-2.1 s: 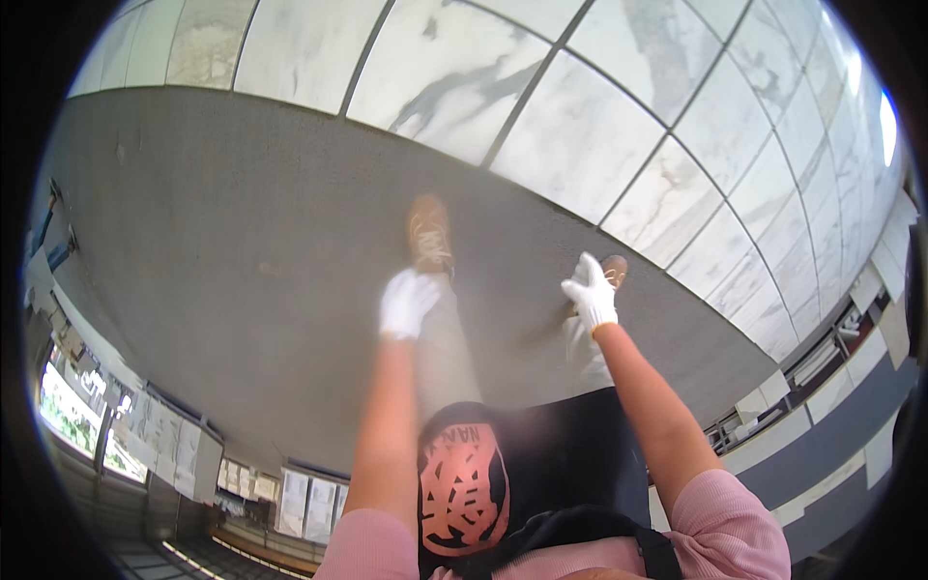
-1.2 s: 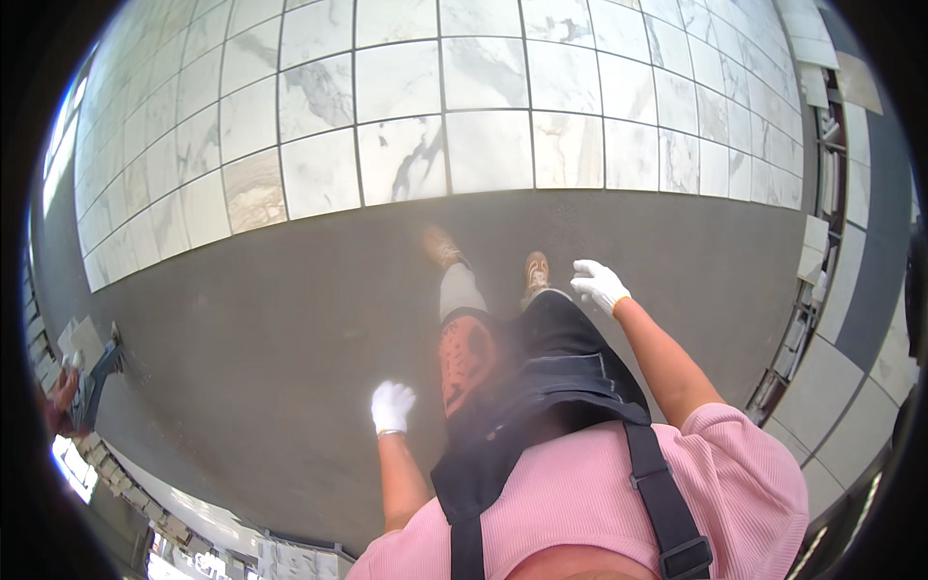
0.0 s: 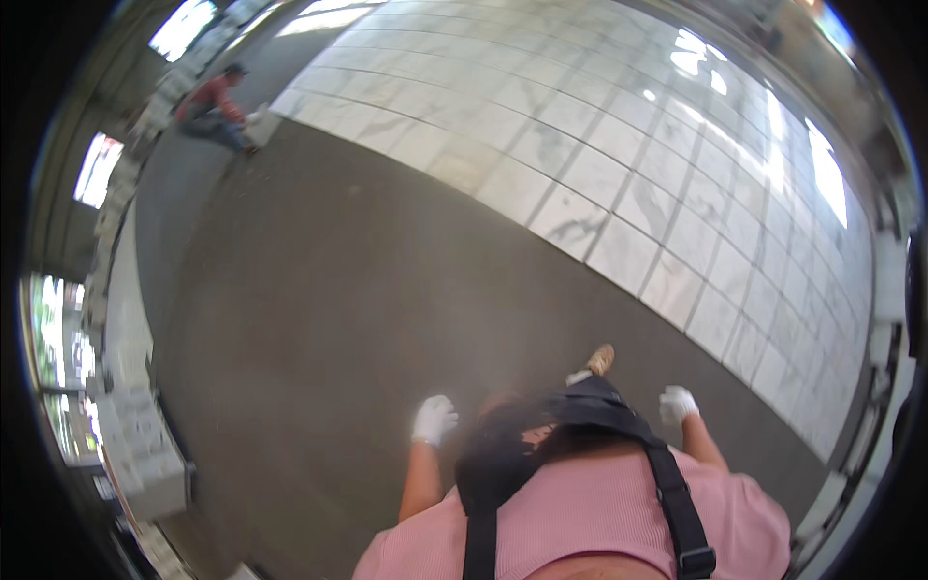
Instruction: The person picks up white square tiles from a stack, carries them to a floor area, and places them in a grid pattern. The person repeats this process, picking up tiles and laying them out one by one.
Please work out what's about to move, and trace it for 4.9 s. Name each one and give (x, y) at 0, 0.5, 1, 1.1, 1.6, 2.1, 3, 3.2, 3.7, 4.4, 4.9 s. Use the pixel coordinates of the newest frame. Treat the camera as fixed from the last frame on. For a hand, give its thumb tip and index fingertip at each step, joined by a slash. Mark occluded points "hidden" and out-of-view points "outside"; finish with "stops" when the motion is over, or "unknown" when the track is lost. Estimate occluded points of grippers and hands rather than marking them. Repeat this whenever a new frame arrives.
left hand: (447, 401)/(446, 399) (408, 455)/(412, 457) (399, 471)/(399, 470) (411, 488)/(413, 485) (473, 535)/(474, 532) (402, 542)/(409, 542) (435, 574)/(439, 575) outside outside outside outside
right hand: (664, 414)/(668, 416) (552, 368)/(554, 350) (568, 313)/(568, 315) (544, 290)/(542, 292) (424, 330)/(422, 333) (345, 357)/(348, 356) (301, 492)/(304, 492) (302, 495)/(304, 493) (306, 573)/(309, 575) outside outside

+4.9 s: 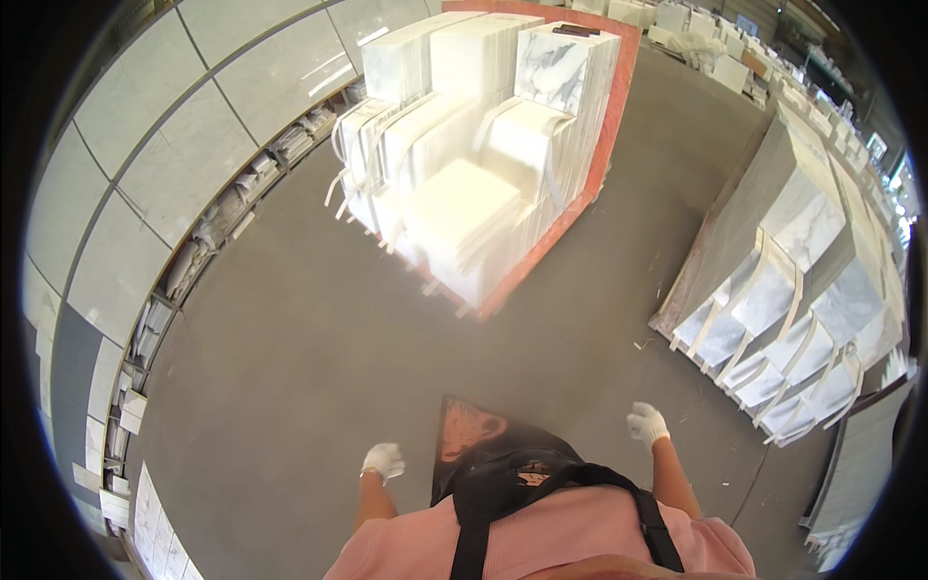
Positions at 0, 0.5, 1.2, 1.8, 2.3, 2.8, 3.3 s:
white marble tile with bold gray veins: (551, 70) (551, 70) (551, 70) (550, 72) (552, 70) (532, 106) (525, 116)
left hand: (395, 450)/(397, 450) (402, 259)/(400, 264) (488, 74)/(484, 84) (520, 34)/(513, 42) (514, 35)/(511, 40) (493, 73)/(496, 83) (467, 88)/(472, 97)
right hand: (631, 421)/(635, 409) (622, 411)/(628, 409) (644, 204)/(646, 199) (577, 82)/(590, 72) (573, 83)/(588, 76) (564, 109)/(570, 106) (575, 92)/(562, 103)

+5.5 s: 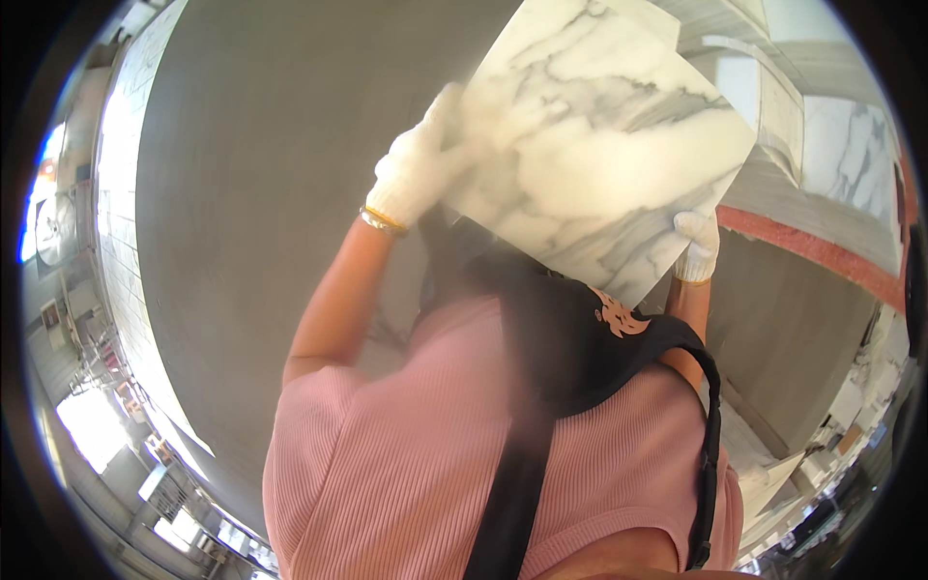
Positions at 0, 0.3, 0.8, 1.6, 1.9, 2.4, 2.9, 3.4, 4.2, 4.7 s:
white marble tile with bold gray veins: (594, 145) (629, 173) (749, 184) (792, 255) (798, 277) (792, 325) (761, 388) (718, 432) (591, 496) (516, 533)
left hand: (486, 151)/(439, 95) (525, 126)/(522, 127) (719, 80)/(711, 80) (791, 139)/(787, 148) (803, 151)/(805, 155) (820, 194)/(820, 187) (817, 309)/(805, 301) (774, 372)/(769, 372) (664, 461)/(660, 456) (575, 508)/(574, 504)
right hand: (682, 220)/(673, 168) (671, 233)/(670, 208) (749, 236)/(761, 215) (756, 301)/(765, 297) (755, 335)/(771, 325) (728, 384)/(752, 379) (699, 416)/(712, 420) (676, 447)/(672, 462) (536, 501)/(542, 506) (468, 540)/(473, 537)

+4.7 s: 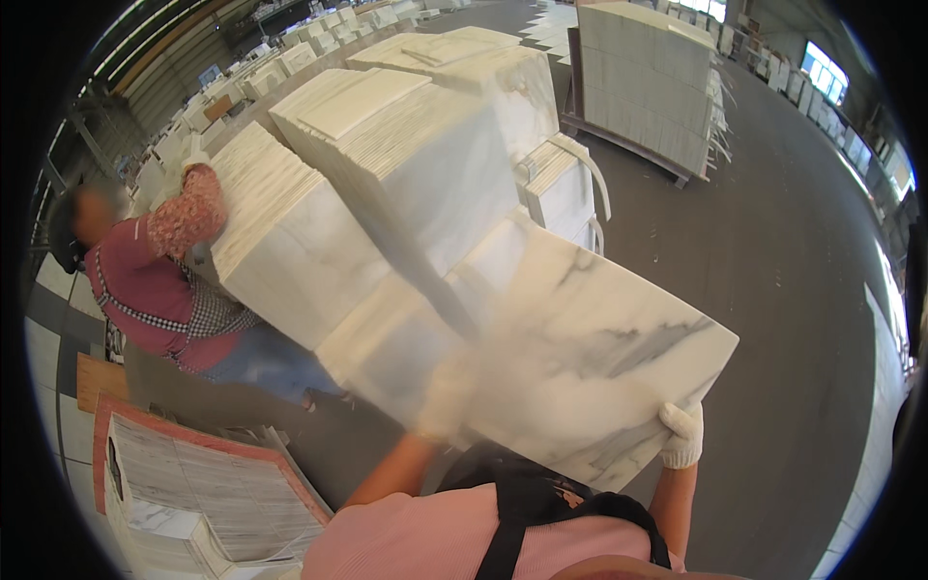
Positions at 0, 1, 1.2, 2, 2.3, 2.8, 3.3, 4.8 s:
white marble tile with bold gray veins: (592, 360) (725, 185) (706, 163) (658, 110) (640, 95) (618, 80) (579, 68) (558, 61)
left hand: (479, 364)/(483, 359) (689, 179)/(682, 185) (673, 159)/(665, 167) (616, 92)/(612, 87) (512, 50)/(494, 41) (503, 53)/(476, 47) (517, 44)/(498, 43) (537, 68)/(532, 78)
right hand: (667, 410)/(663, 372) (771, 217)/(759, 207) (752, 192)/(737, 182) (700, 117)/(684, 111) (678, 97)/(659, 92) (653, 79)/(632, 77) (617, 67)/(598, 64) (589, 57)/(568, 56)

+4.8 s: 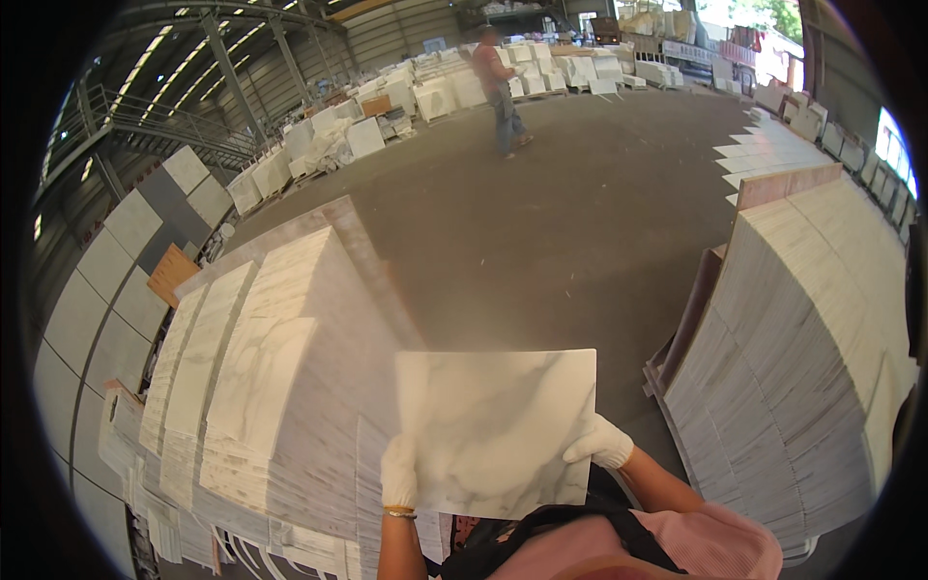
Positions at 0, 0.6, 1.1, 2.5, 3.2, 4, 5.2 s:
white marble tile with bold gray veins: (496, 429) (493, 433) (560, 385) (800, 280) (805, 283) (850, 293) (850, 293)
left hand: (409, 439)/(415, 436) (399, 448)/(406, 453) (448, 389)/(458, 394) (762, 218)/(756, 227) (764, 228)/(751, 221) (862, 403)/(875, 391) (868, 446)/(877, 434)
right hand: (568, 461)/(546, 418) (566, 455)/(543, 417) (609, 411)/(601, 391) (826, 293)/(832, 311) (858, 298)/(863, 301) unknown

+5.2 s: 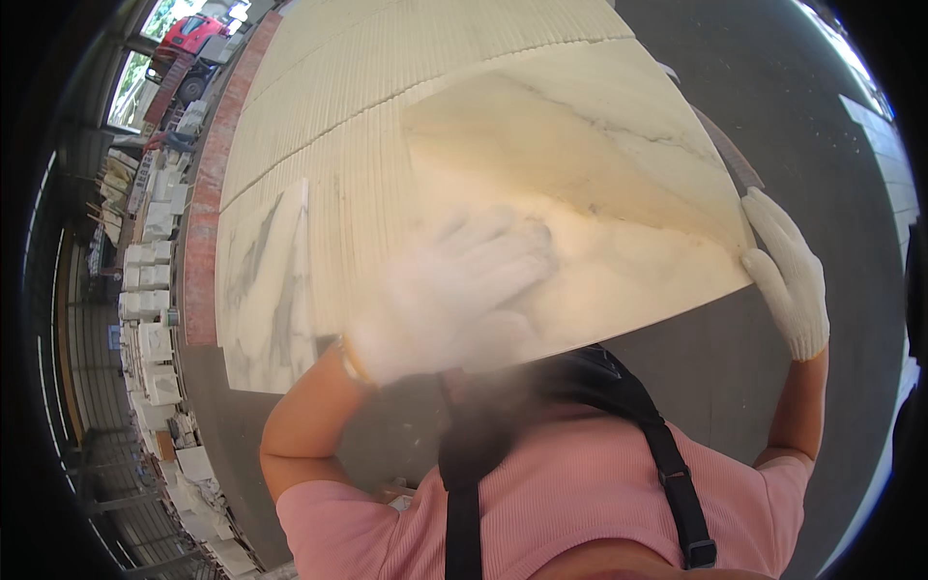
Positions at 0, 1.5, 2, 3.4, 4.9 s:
cream marble tile with a tan streak: (568, 196) (587, 212) (567, 206) (282, 331) (272, 321)
cream marble tile with faint veins: hidden hidden hidden (429, 329) (589, 227)
left hand: (525, 333)/(537, 255) (402, 282)/(415, 265) (394, 243)/(428, 227) (232, 347)/(242, 350) (442, 322)/(458, 297)
right hand: (751, 252)/(750, 206) (765, 235)/(746, 237) (756, 149)/(720, 169) (316, 367)/(334, 349) (720, 176)/(696, 185)

